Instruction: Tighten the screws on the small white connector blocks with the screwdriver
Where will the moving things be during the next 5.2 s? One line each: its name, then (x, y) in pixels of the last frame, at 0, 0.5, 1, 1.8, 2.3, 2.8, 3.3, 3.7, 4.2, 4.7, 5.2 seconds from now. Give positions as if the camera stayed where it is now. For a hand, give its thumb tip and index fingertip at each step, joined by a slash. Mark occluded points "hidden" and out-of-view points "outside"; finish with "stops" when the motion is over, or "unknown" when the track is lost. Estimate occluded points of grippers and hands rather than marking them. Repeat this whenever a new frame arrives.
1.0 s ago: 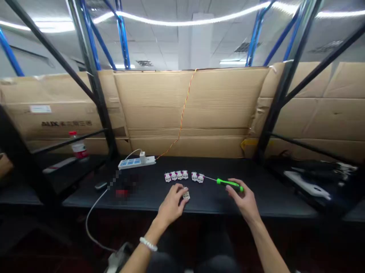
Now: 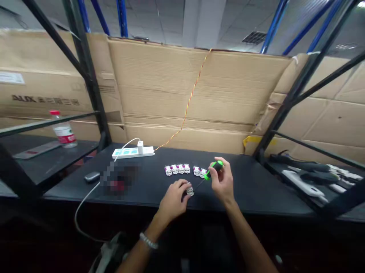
green and black screwdriver: (209, 174) (209, 174) (206, 174) (204, 172) (200, 172) (203, 170) (194, 163) (197, 166) stops
left hand: (188, 195)/(193, 188) (188, 195)/(192, 188) (188, 195)/(193, 188) (188, 195)/(193, 188) (188, 194)/(193, 188) (186, 192)/(191, 185) (183, 191)/(188, 183) stops
right hand: (211, 168)/(214, 160) (208, 168)/(212, 159) (204, 168)/(209, 158) (206, 164)/(204, 156) (203, 165)/(198, 156) (202, 164)/(203, 154) (198, 156)/(196, 147) (204, 156)/(200, 148) stops

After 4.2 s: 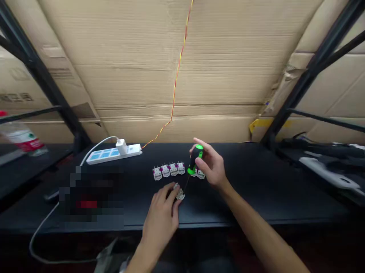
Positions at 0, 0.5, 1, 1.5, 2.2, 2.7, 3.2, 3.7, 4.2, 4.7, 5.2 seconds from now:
right hand: (196, 159)/(193, 142) (195, 159)/(196, 141) (198, 158)/(194, 143) (196, 161)/(195, 144) (197, 159)/(196, 142) (201, 157)/(198, 138) (202, 159)/(196, 142) (200, 157)/(197, 140) (198, 159)/(198, 141) (202, 157)/(199, 139) (205, 160)/(197, 142)

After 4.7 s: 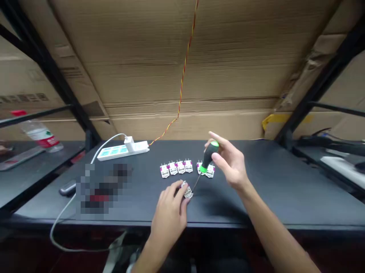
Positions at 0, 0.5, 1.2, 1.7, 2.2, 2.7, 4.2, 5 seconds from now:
green and black screwdriver: (205, 164) (204, 166) (208, 162) (210, 161) (217, 155) (235, 144) (204, 162) (195, 167)
left hand: (183, 197)/(188, 186) (183, 197)/(189, 186) (183, 197)/(189, 186) (184, 196)/(190, 196) (188, 189)/(190, 193) (196, 177)/(197, 180) (189, 195)/(193, 187) (189, 199)/(190, 193)
right hand: (212, 154)/(208, 136) (215, 157)/(206, 139) (216, 150)/(211, 133) (217, 149)/(214, 133) (225, 143)/(222, 128) (249, 131)/(247, 122) (209, 154)/(212, 143) (204, 166)/(197, 149)

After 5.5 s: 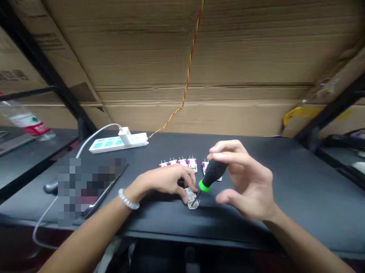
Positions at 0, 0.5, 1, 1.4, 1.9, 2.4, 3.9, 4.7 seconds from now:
green and black screwdriver: (208, 180) (214, 183) (210, 179) (209, 181) (213, 182) (212, 178) (213, 178) (216, 181)
right hand: (213, 189)/(214, 157) (216, 187)/(222, 162) (220, 175)/(218, 146) (225, 175)/(215, 150) (217, 183)/(222, 153) (226, 172)/(223, 144) (229, 179)/(223, 145) (222, 182)/(226, 147)

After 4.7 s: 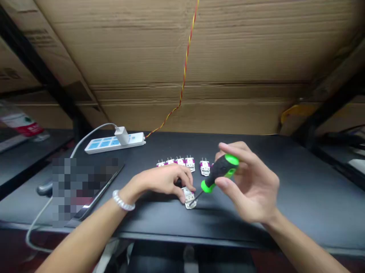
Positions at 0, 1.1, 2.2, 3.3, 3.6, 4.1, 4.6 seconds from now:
green and black screwdriver: (212, 180) (214, 181) (231, 165) (259, 153) (268, 148) (299, 142) (310, 133)
white and purple connector block: (189, 199) (189, 199) (189, 198) (198, 200) (205, 202) (237, 196) (235, 180)
left hand: (190, 207)/(193, 198) (191, 207)/(193, 198) (190, 207)/(204, 204) (197, 204)/(205, 212) (201, 202)/(211, 214) (231, 195)/(240, 205) (228, 181)/(239, 189)
right hand: (218, 181)/(222, 145) (223, 183)/(225, 147) (232, 152)/(236, 137) (270, 134)/(276, 122) (279, 130)/(284, 119) (323, 121)/(323, 111) (345, 117)/(347, 110)

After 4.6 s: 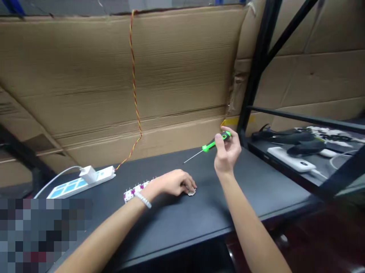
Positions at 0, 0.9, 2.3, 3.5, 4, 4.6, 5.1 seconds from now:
green and black screwdriver: (210, 146) (196, 151) (157, 184) (148, 187) (160, 182) (160, 179) (161, 179)
white and purple connector block: (173, 188) (167, 195) (165, 206) stops
left hand: (187, 192)/(195, 196) (167, 201)/(170, 197) (165, 213)/(169, 204) (165, 213)/(168, 205) (165, 212)/(169, 204) stops
right hand: (216, 135)/(221, 130) (203, 140)/(205, 132) (169, 179)/(158, 169) (155, 183)/(146, 171) (167, 177)/(163, 162) (171, 171)/(161, 157) (167, 172)/(161, 159)

